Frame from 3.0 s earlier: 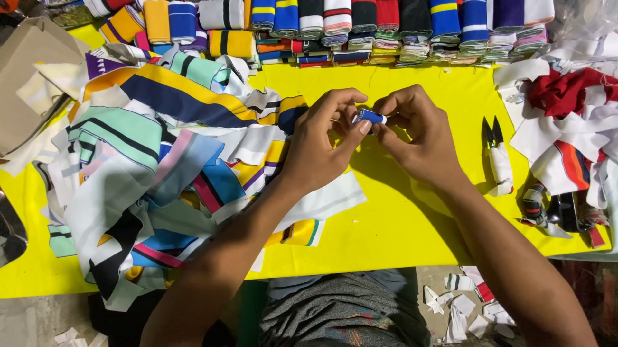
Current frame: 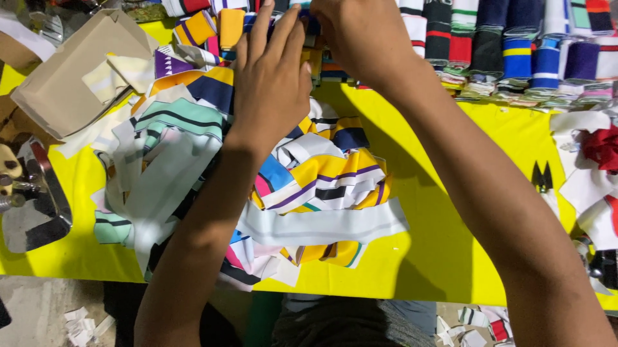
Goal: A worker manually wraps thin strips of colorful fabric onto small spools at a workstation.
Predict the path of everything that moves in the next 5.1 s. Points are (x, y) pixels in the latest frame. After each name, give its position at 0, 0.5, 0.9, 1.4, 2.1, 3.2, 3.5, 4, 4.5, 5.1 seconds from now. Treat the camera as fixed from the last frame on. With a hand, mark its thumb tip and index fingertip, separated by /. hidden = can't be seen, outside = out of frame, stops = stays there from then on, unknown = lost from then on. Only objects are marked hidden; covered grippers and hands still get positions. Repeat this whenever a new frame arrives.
white fabric strip with black stripe: hidden hidden (373, 158) (492, 163) (418, 177) (412, 157) (425, 168) (422, 157) (409, 160) (418, 164)
left hand: (307, 62)/(304, 26) (302, 114)/(299, 101) (367, 173)/(354, 139) (365, 177)/(375, 149) (476, 164)/(483, 188) (409, 172)/(391, 169) (403, 175)/(395, 174) (425, 138)/(426, 129) (420, 126)/(406, 111) (426, 160)/(427, 143)
right hand: (324, 17)/(326, 20) (323, 134)/(316, 124) (409, 142)/(404, 145) outside (467, 138)/(461, 132) (424, 186)/(438, 184) (423, 172)/(430, 169) (404, 198)/(421, 213) (401, 209)/(411, 206) (427, 168)/(424, 149)

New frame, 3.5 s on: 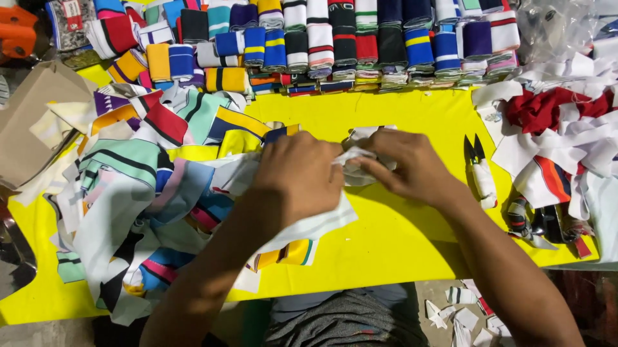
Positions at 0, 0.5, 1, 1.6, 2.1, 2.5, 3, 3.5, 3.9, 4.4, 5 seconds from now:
white fabric strip with black stripe: (357, 159) (341, 150) (338, 155) (351, 157) stops
left hand: (335, 170)/(335, 170) (336, 132)/(338, 124) (336, 122)/(323, 110) (354, 152)/(352, 136) (343, 154)/(351, 135) (335, 150)/(354, 136) (343, 156)/(354, 140) (350, 148)/(353, 135) (346, 142)/(352, 137) stops
right hand: (355, 163)/(362, 160) (336, 191)/(356, 202) (344, 202)/(354, 197) (363, 159)/(356, 142) (366, 154)/(364, 139) (376, 144)/(369, 131) (376, 144)/(369, 131) (365, 146)/(360, 133) (367, 138)/(360, 134) (370, 138)/(359, 136) (363, 144)/(355, 136)

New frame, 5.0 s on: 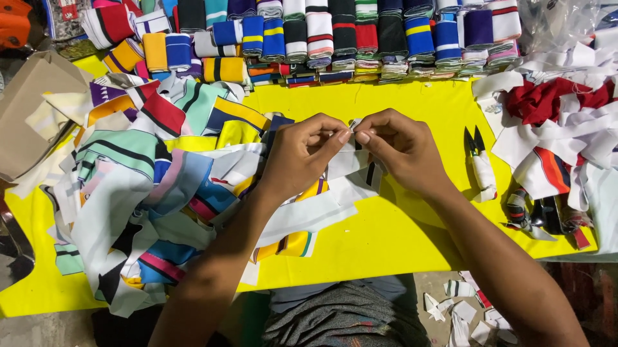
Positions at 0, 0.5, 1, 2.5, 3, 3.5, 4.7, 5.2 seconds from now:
white fabric strip with black stripe: (352, 150) (352, 149) (352, 150) (354, 149) (352, 144) (350, 141) stops
left hand: (348, 134)/(350, 131) (348, 136)/(352, 132) (348, 134)/(350, 132) (339, 127)/(337, 126) (332, 122)/(331, 118) (332, 120)/(331, 117) (340, 131)/(335, 124) (339, 133)/(337, 125)
right hand: (363, 137)/(356, 128) (362, 138)/(358, 130) (366, 133)/(359, 126) (580, 221)/(592, 232) unknown

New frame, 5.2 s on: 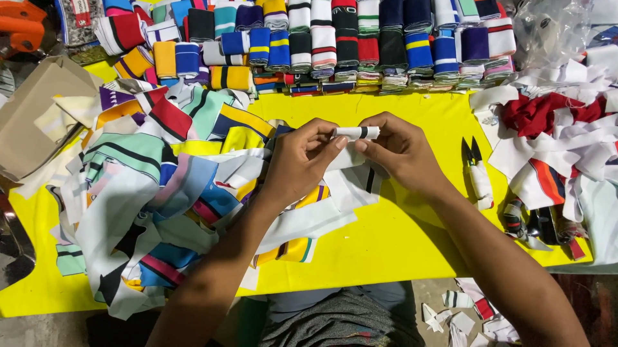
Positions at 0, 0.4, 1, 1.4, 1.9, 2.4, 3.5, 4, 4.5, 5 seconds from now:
left hand: (344, 140)/(342, 133) (345, 143)/(345, 136) (343, 141)/(346, 137) (341, 139)/(346, 138) (334, 131)/(335, 127) (334, 129)/(335, 125) (336, 142)/(341, 130) (324, 146)/(341, 137) (346, 149)/(343, 136) (345, 146)/(340, 131)
right hand: (361, 145)/(355, 131) (361, 142)/(353, 132) (359, 143)/(351, 136) (357, 141)/(351, 134) (361, 145)/(355, 136) (359, 147)/(357, 137) (367, 142)/(358, 130) (374, 139)/(363, 129) (359, 148)/(355, 127) (355, 149)/(352, 121)

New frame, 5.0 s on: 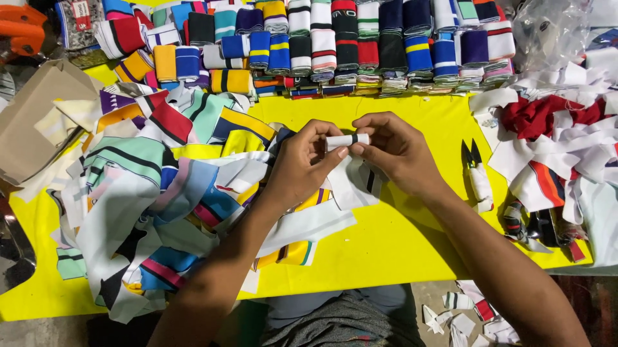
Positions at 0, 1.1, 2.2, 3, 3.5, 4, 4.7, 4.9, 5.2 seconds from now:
white fabric strip with black stripe: (349, 151) (355, 163) (349, 151) (346, 150) (351, 147) (354, 152) (354, 147) stops
left hand: (347, 149)/(341, 134) (339, 154)/(349, 151) (342, 149)/(349, 137) (341, 145)/(343, 128) (345, 147)/(344, 134) (331, 150)/(344, 139) (347, 150)/(344, 133) (346, 148)/(345, 136) (339, 146)/(346, 135)
right hand: (356, 151)/(354, 124) (371, 146)/(358, 143) (362, 150)/(359, 137) (359, 147)/(360, 121) (361, 148)/(354, 137) (375, 144)/(359, 135) (360, 152)/(356, 139) (361, 150)/(357, 139) (365, 149)/(360, 134)

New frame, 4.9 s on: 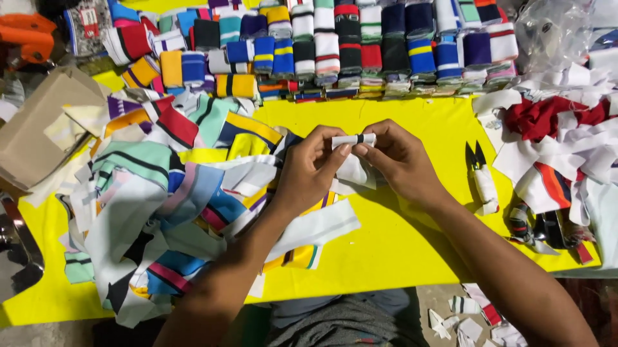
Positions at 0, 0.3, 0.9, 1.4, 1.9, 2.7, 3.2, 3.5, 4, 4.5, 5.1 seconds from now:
left hand: (348, 148)/(347, 136) (340, 147)/(348, 135) (347, 149)/(347, 134) (346, 148)/(345, 135) (348, 152)/(347, 136) (327, 144)/(346, 137) (346, 147)/(349, 135) (346, 146)/(346, 131) (346, 144)/(345, 139) (348, 146)/(340, 137) (341, 142)/(341, 131)
right hand: (363, 151)/(359, 139) (367, 149)/(361, 134) (368, 147)/(356, 138) (362, 151)/(357, 129) (365, 147)/(359, 138) (378, 148)/(365, 138) (366, 144)/(360, 126) (364, 148)/(357, 140) (362, 144)/(354, 138) (358, 152)/(348, 145) (365, 147)/(359, 133)

